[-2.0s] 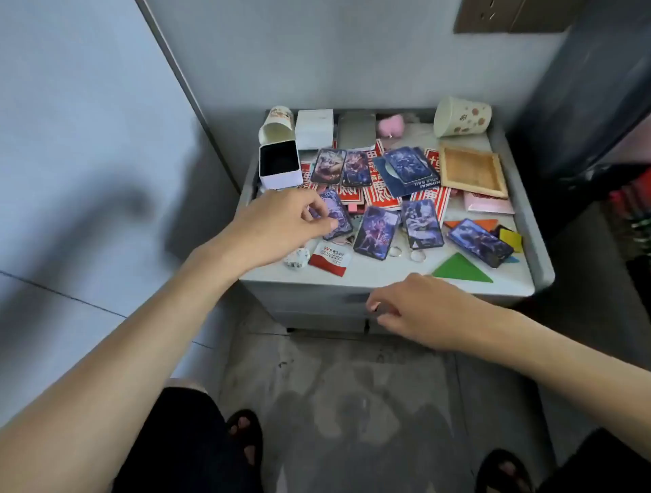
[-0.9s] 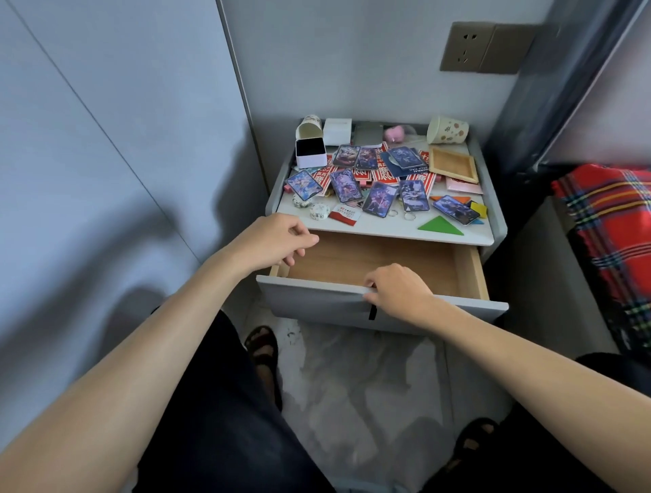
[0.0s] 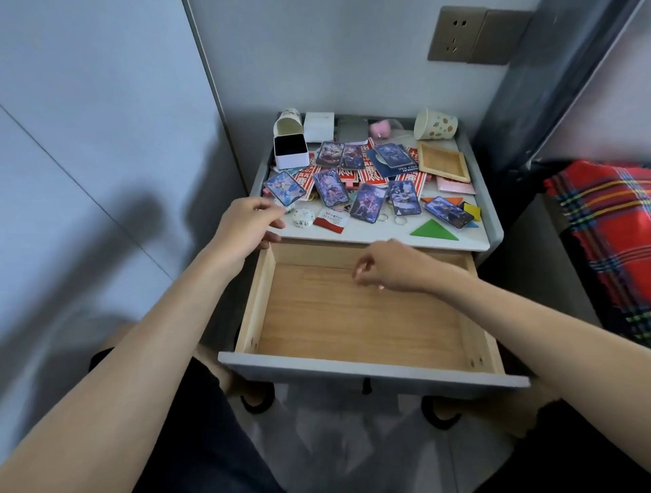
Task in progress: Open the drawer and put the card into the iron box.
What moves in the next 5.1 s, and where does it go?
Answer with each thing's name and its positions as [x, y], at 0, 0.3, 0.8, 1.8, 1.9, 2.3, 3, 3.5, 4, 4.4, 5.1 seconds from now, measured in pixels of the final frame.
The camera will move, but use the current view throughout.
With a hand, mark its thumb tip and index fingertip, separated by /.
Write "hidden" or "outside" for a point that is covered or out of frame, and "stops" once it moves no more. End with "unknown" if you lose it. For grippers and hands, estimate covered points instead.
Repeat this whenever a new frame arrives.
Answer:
white metal tin base: [291, 149] [291, 149] [288, 147] [248, 156] [250, 156] [267, 161] [294, 165] [290, 162] [290, 161] [285, 161] [280, 162]
light blue character card: [285, 188] [285, 188] [285, 188] [302, 171] [323, 172] [331, 182] [302, 131] [299, 134] [285, 147] [282, 155] [277, 157]
purple character card: [331, 188] [331, 188] [331, 188] [331, 188] [331, 188] [331, 188] [289, 152] [286, 154] hidden hidden hidden
left hand: [283, 206]/[284, 210] [258, 172]/[260, 172] [250, 147]/[252, 152] [242, 153]/[238, 149] [245, 152]/[241, 149] [262, 155]/[260, 153] [275, 143]/[289, 146] [282, 143]/[288, 148] [283, 146]/[290, 150] [278, 150]/[285, 153] [275, 150]/[276, 151]
right hand: [354, 279]/[354, 280] [322, 179]/[319, 169] [293, 153]/[295, 151] [298, 171]/[307, 166] [318, 173]/[331, 170] [327, 188]/[344, 181] [296, 138]/[301, 137] [292, 140]/[302, 131] [281, 146]/[291, 121] [307, 141]/[300, 139] [321, 162]/[359, 144]

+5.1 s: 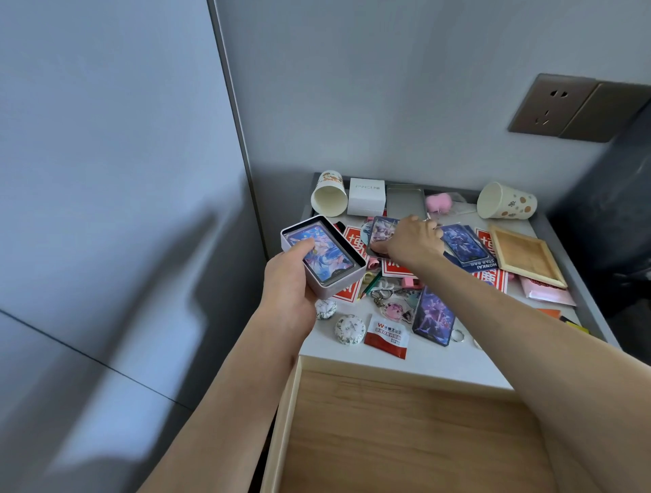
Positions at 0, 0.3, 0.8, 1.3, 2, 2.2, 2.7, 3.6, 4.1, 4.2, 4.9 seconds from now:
white metal tin base: [324, 255] [326, 256] [352, 266] [410, 312] [371, 283] [374, 285] [395, 293] [404, 294] [431, 312] stops
light blue character card: [322, 252] [324, 253] [350, 263] hidden hidden hidden hidden hidden hidden hidden hidden
pink and dark character card: [384, 233] [388, 234] [410, 220] [428, 296] [369, 280] [372, 282] [392, 289] [401, 292] hidden hidden hidden
dark purple character card: hidden hidden [384, 247] [397, 290] hidden hidden hidden hidden hidden hidden hidden
violet character card: [434, 317] [434, 317] [434, 317] [442, 315] [450, 313] [459, 310] [503, 318] [531, 283] [472, 310] [471, 310] [461, 313]
blue-purple character card: [487, 306] [487, 306] [487, 306] [487, 306] [507, 317] [511, 319] [520, 324] [549, 289] [527, 313] [524, 313] hidden
left hand: [321, 242]/[320, 239] [322, 242]/[323, 239] [349, 246]/[356, 249] [415, 295]/[416, 287] [376, 274]/[369, 265] [379, 277]/[371, 266] [400, 281]/[396, 269] [408, 283]/[405, 276] [433, 296]/[433, 288] stops
right hand: [370, 245]/[417, 224] [380, 249]/[418, 222] [402, 244]/[408, 235] [422, 312]/[441, 265] [422, 322]/[454, 290] [432, 307]/[457, 280] [484, 309]/[501, 308] [499, 272]/[514, 254] [435, 298]/[450, 275] [433, 300]/[450, 278] [429, 295]/[438, 273]

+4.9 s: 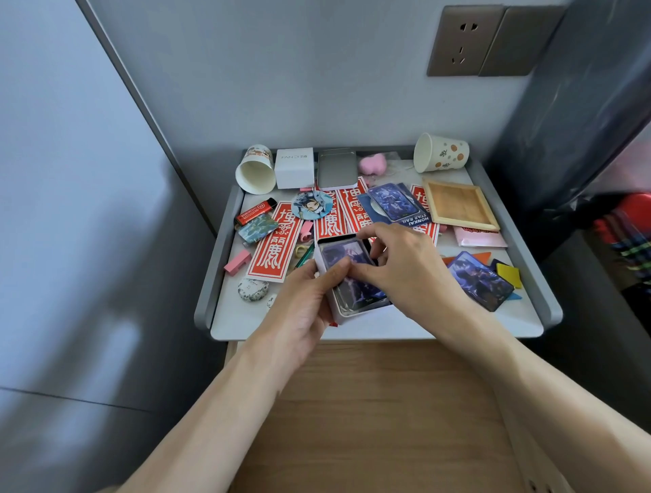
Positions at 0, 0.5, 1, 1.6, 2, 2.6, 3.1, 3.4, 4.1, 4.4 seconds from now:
white metal tin base: [351, 276] [348, 273] [330, 259] [351, 277] [352, 280] [351, 276] [359, 278] [367, 283] stops
violet character card: [353, 272] [348, 270] [330, 257] hidden hidden hidden hidden hidden hidden hidden
blue character card: [394, 201] [394, 201] [383, 195] [353, 265] [356, 275] [353, 275] [362, 275] [354, 276] hidden hidden
dark navy character card: [480, 281] [480, 281] [480, 281] [480, 281] [480, 281] [469, 271] [425, 253] [392, 271] [371, 284] [368, 287]
left hand: [352, 262]/[355, 254] [344, 254]/[349, 251] [328, 251]/[328, 243] [355, 262]/[356, 252] [351, 267]/[353, 257] [351, 264]/[349, 256] [358, 265]/[361, 258] [367, 269]/[367, 258] [364, 270]/[369, 261] [364, 272]/[369, 266]
right hand: [345, 259]/[356, 235] [343, 255]/[348, 231] [383, 204]/[404, 188] [359, 263]/[364, 254] [363, 277]/[370, 262] [448, 280]/[477, 257] [390, 263]/[412, 229] [388, 248]/[387, 225] [366, 278]/[361, 238] [371, 308]/[362, 240]

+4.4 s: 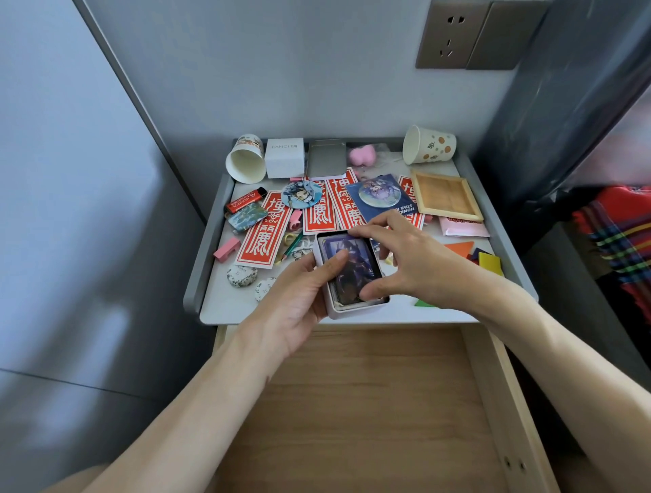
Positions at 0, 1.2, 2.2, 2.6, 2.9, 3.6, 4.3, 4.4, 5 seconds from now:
white metal tin base: [350, 272] [268, 224] [307, 251] [308, 251] [310, 252] [332, 269] [324, 273] [315, 267] [291, 333]
tin lid with picture: [328, 159] [320, 158] [361, 221] [368, 216] [370, 219] [349, 239] [324, 255] [315, 252] [289, 320]
dark navy character card: [351, 269] [258, 219] [306, 246] [308, 247] [309, 248] [324, 255] hidden hidden hidden
left hand: [348, 256]/[355, 252] [264, 211]/[270, 212] [308, 238]/[314, 240] [307, 237]/[312, 238] [307, 237]/[314, 236] [301, 228]/[342, 237] [309, 242]/[326, 243] [303, 239]/[316, 239] [262, 291]/[271, 310]
right hand: [355, 292]/[348, 227] [336, 157]/[343, 168] [390, 221]/[357, 213] [412, 201]/[360, 208] [411, 201]/[345, 212] [330, 260]/[358, 217] [326, 261]/[342, 256] [332, 264]/[329, 283] [312, 319]/[304, 338]

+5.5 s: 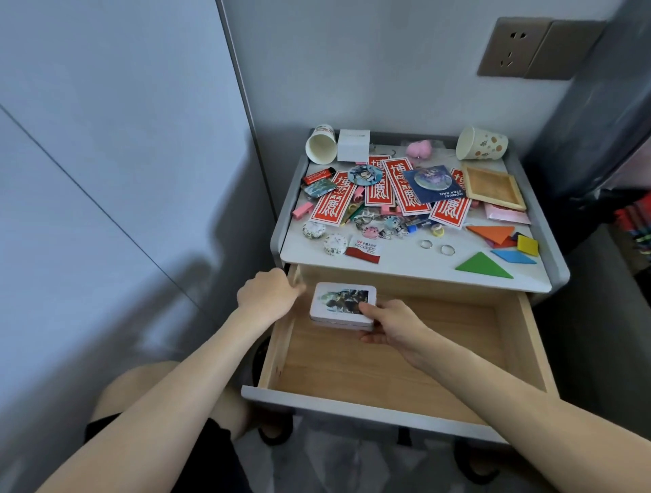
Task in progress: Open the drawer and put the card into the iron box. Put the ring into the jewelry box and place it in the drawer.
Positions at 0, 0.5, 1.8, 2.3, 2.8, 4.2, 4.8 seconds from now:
white metal tin base: [343, 310] [323, 308] stops
tin lid with picture: [343, 302] [322, 302] [326, 307] stops
white jewelry box: [353, 144] [353, 144] [353, 144] [355, 141] [402, 218] [394, 204] [414, 214]
small silver ring: [425, 244] [425, 244] [425, 244] [425, 244] hidden [415, 212] [405, 220]
left hand: [302, 283]/[283, 296] [278, 304]/[278, 302] [324, 189]/[324, 197] [324, 181]/[323, 186] [416, 231]/[399, 209] [397, 222]/[393, 213] [416, 242]/[412, 223]
right hand: [357, 306]/[356, 316] [335, 303]/[341, 317] [352, 161]/[363, 135] [347, 151]/[361, 125] [405, 225]/[403, 200] [416, 212]/[423, 211] [408, 217]/[407, 218]

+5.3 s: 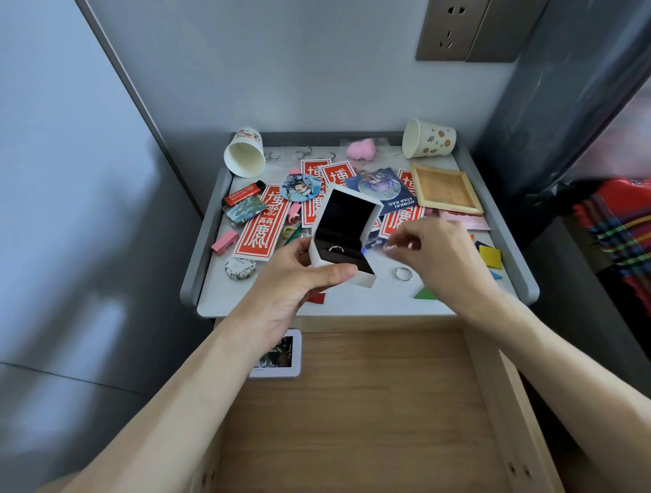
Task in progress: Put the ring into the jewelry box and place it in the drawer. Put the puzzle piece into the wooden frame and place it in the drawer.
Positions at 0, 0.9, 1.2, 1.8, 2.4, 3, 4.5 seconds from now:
white jewelry box: [345, 238] [353, 242] [353, 241] [349, 254] [282, 330] [239, 358] [262, 355]
small silver ring: [336, 249] [343, 254] [344, 253] [333, 265] hidden hidden hidden
larger silver ring: [403, 273] [362, 255] [360, 258] [352, 276] hidden hidden hidden
left hand: [362, 280]/[342, 248] [359, 280]/[349, 256] [364, 284]/[349, 255] [329, 302]/[336, 253] [253, 293]/[253, 306] [213, 354]/[204, 356] [328, 240]/[338, 251]
right hand: [389, 247]/[389, 244] [365, 251]/[359, 247] [360, 255]/[355, 253] [378, 222]/[355, 232] [283, 362]/[294, 282] [259, 380]/[256, 333] [436, 175]/[428, 173]

